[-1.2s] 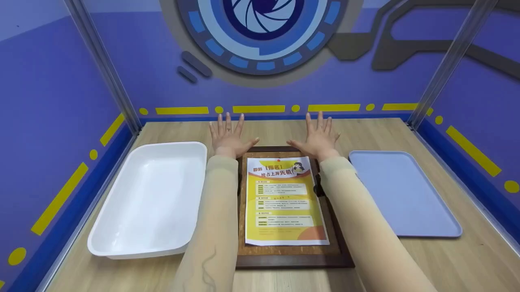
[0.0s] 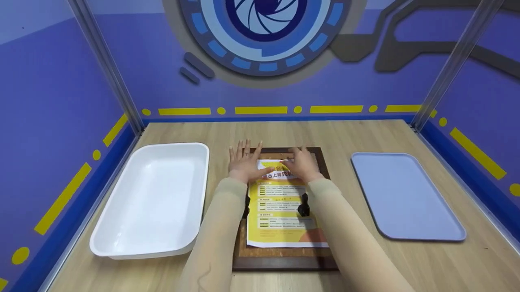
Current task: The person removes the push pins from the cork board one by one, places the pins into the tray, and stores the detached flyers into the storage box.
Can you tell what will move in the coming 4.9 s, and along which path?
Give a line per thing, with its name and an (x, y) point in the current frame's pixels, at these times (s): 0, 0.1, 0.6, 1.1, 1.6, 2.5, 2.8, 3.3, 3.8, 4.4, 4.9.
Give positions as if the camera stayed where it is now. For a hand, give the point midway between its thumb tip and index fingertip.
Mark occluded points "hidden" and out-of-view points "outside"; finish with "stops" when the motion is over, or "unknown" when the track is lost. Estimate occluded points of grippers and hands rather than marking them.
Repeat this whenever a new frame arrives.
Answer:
red push pin: (280, 161) (280, 161) (281, 161) (283, 161) (284, 162) (347, 165) (368, 172) (372, 184) stops
left hand: (270, 158) (273, 162) (277, 178) unknown
right hand: (289, 158) (288, 161) (283, 166) (284, 167) (288, 166) (349, 163) (368, 169) (376, 187) (377, 184) (343, 171) (330, 180)

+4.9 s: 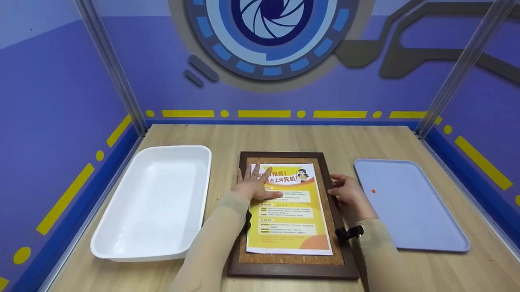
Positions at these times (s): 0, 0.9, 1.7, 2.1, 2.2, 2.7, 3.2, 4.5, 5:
yellow and white flyer: (286, 205) (286, 205) (295, 207) (295, 203) (293, 200) (284, 181) (242, 166) (169, 205) (170, 206)
left hand: (279, 183) (258, 172) (261, 187) (264, 188) (263, 186) (250, 169) (208, 159) (146, 195) (150, 198)

